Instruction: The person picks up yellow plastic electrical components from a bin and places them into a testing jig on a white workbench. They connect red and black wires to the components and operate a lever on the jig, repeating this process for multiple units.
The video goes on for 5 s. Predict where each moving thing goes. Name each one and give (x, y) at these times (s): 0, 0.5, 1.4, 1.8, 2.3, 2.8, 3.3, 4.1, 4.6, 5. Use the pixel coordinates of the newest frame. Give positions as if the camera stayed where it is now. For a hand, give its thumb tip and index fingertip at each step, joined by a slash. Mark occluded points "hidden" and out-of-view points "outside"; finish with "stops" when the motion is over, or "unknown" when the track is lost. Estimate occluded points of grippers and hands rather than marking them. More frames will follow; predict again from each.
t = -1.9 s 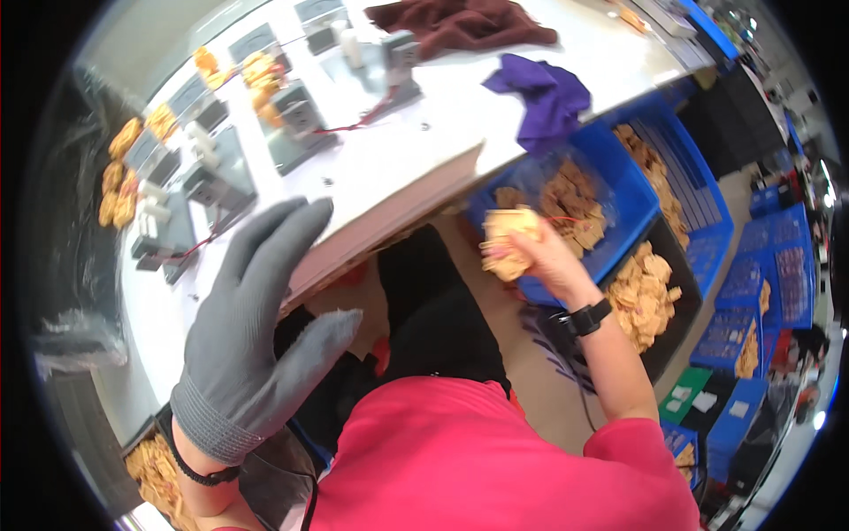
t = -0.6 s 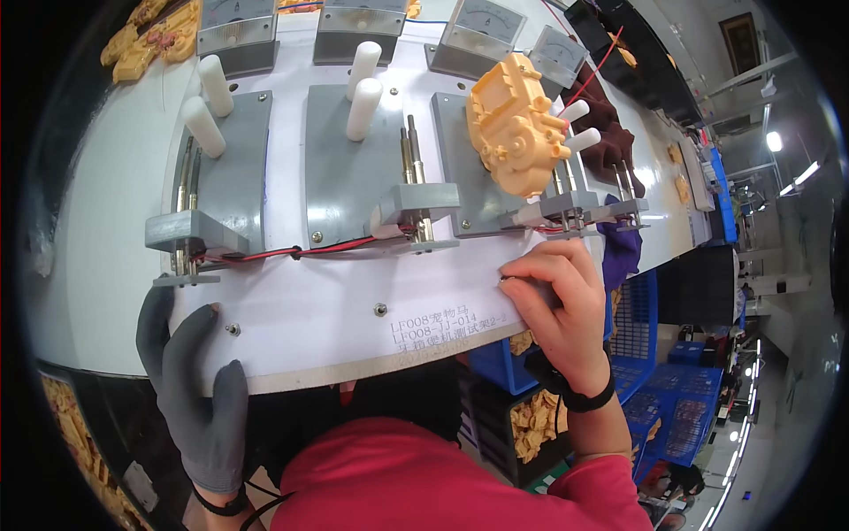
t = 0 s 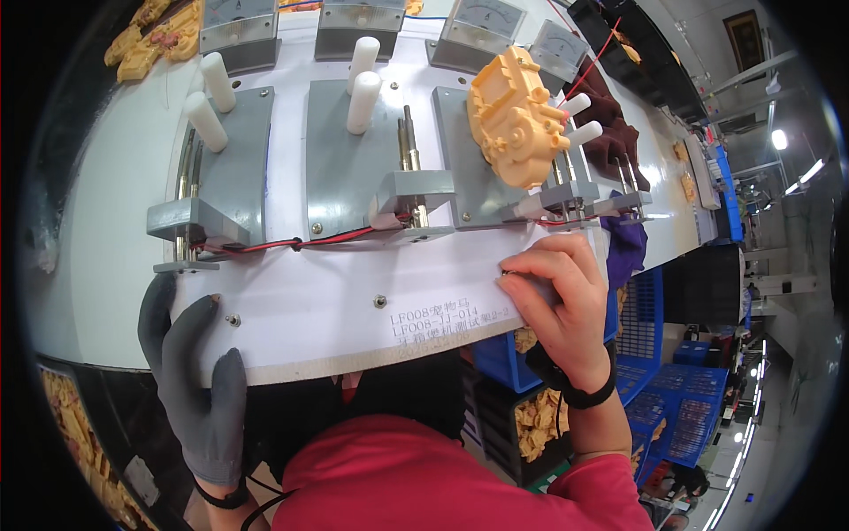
yellow plastic gearbox: hidden hidden hidden hidden (190, 31) (190, 31) (190, 31) (162, 77) (80, 208) (80, 208)
yellow plastic gearbox: hidden hidden hidden hidden (236, 32) (236, 32) (236, 32) (236, 32) (184, 74) (114, 136)
yellow plastic gearbox: hidden hidden (122, 45) (122, 45) (122, 45) (122, 45) (121, 45) (92, 174) stops
gray sliding probe lever: (572, 220) (572, 220) (542, 224) hidden hidden hidden hidden (569, 219) stops
left hand: (225, 366)/(205, 304) (220, 356)/(205, 300) (459, 142)/(486, 109) (253, 276)/outside unknown
right hand: (503, 283)/(514, 266) (501, 280)/(511, 273) (516, 240)/(525, 202) (559, 211)/(563, 173) (555, 202)/(579, 146) (566, 201)/(576, 150) (561, 246)/(601, 183) (574, 286)/(588, 215) (568, 285)/(583, 218) (571, 254)/(593, 189)

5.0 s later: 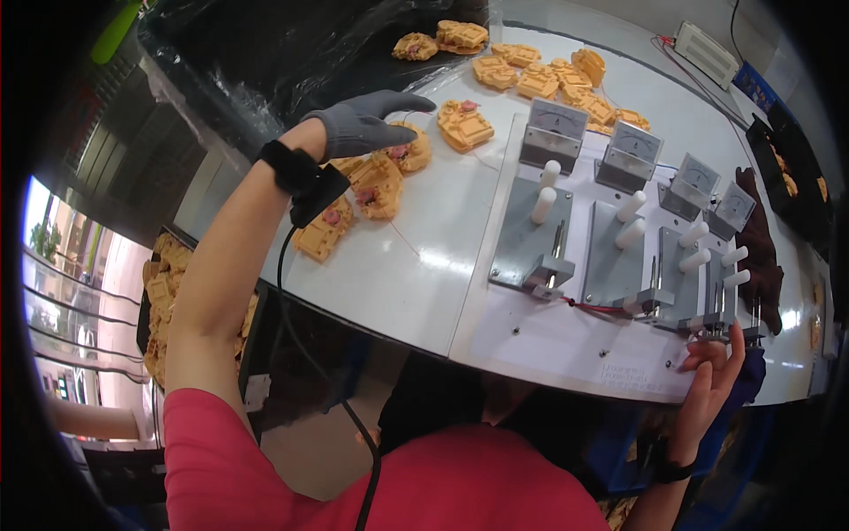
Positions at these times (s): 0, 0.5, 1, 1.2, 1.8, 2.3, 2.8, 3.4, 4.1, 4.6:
yellow plastic gearbox: (324, 228) (336, 220) (360, 268) (361, 266) (372, 273) (392, 247) (538, 154) (543, 205) stops
yellow plastic gearbox: (378, 187) (378, 187) (378, 187) (378, 187) (378, 187) (378, 187) (378, 187) (378, 187) (386, 214) (355, 245)
gray sliding probe lever: (545, 288) (545, 288) (545, 288) (545, 288) (550, 286) (537, 312) (537, 309) (544, 288) stops
left hand: (408, 140)/(424, 110) (351, 241)/(326, 203) (327, 290)/(376, 245) (339, 293)/(361, 244) (380, 317)/(352, 255) (408, 280)/(379, 231) (507, 159)/(550, 161) (493, 186)/(571, 142) (391, 248)/(378, 202) (345, 271)/(345, 228)
right hand: (706, 360)/(733, 318) (735, 345)/(755, 316) (588, 336)/(605, 282) (564, 299)/(579, 248) (569, 297)/(581, 253) (529, 321)/(540, 290) (520, 328)/(531, 289) (537, 315)/(570, 271) (546, 309)/(565, 291) (666, 348)/(691, 322)

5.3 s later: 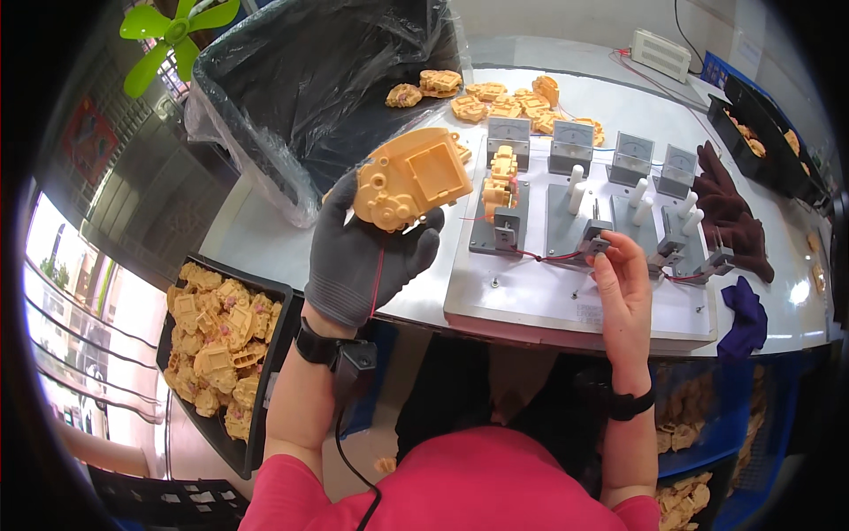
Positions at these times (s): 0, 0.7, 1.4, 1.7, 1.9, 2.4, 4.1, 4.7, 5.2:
yellow plastic gearbox: (411, 179) (483, 150) (524, 142) (538, 142) (560, 149) (573, 190) (579, 196) stops
yellow plastic gearbox: (394, 175) (394, 175) (394, 175) (394, 175) (394, 175) (394, 175) (394, 175) (414, 177) (451, 198)
gray sliding probe lever: (597, 246) (597, 262) (595, 263) (596, 264) (597, 262) (595, 262) (595, 246) stops
left hand: (346, 177)/(411, 163) (439, 157)/(463, 125) (510, 178)/(521, 104) (527, 179)/(545, 114) (550, 180)/(565, 129) (560, 234)/(604, 186) (419, 307)/(415, 275) (416, 204)/(394, 168) (439, 212)/(444, 184)
right hand: (599, 261)/(603, 235) (584, 276)/(592, 257) (578, 277)/(586, 257) (580, 276)/(588, 256) (582, 275)/(590, 256) (581, 274)/(589, 254) (581, 294)/(586, 293) stops

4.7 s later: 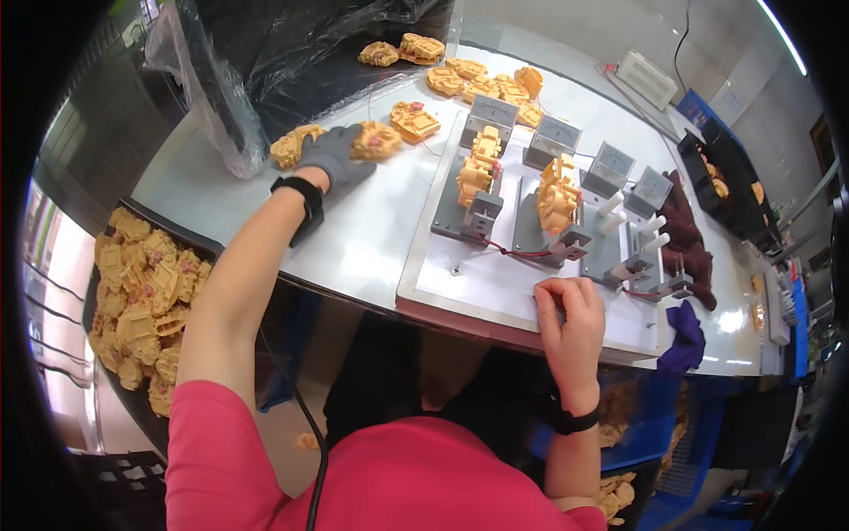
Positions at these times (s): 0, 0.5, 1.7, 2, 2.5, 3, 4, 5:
yellow plastic gearbox: (375, 141) (414, 170) (571, 152) (599, 164) (630, 173) (627, 164) (620, 223) (620, 223)
gray sliding probe lever: (635, 273) (635, 273) (634, 277) (634, 287) (637, 294) (643, 297) (630, 277) (641, 276)
left hand: (371, 170)/(354, 128) (394, 182)/(405, 153) (526, 173)/(530, 112) (542, 174)/(571, 137) (572, 174)/(612, 158) (590, 166)/(616, 146) (601, 211)/(653, 208) (416, 270)/(429, 244)
right hand: (541, 291)/(548, 290) (540, 294)/(548, 290) (620, 290)/(635, 265) (615, 296)/(626, 277) (611, 302)/(627, 286) (615, 304)/(631, 287) (617, 293)/(635, 275) (616, 309)/(613, 301)

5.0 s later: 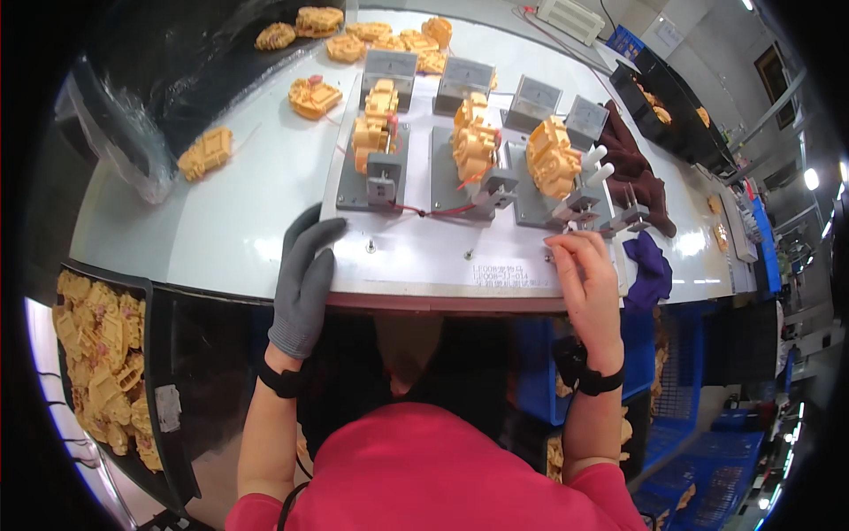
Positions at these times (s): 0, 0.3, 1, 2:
left hand: (327, 257)/(337, 225) (317, 256)/(331, 226) (324, 259)/(340, 228) (346, 269)/(344, 235)
right hand: (561, 252)/(556, 244) (556, 259)/(551, 253) (480, 262)/(482, 247) (485, 259)/(487, 251)

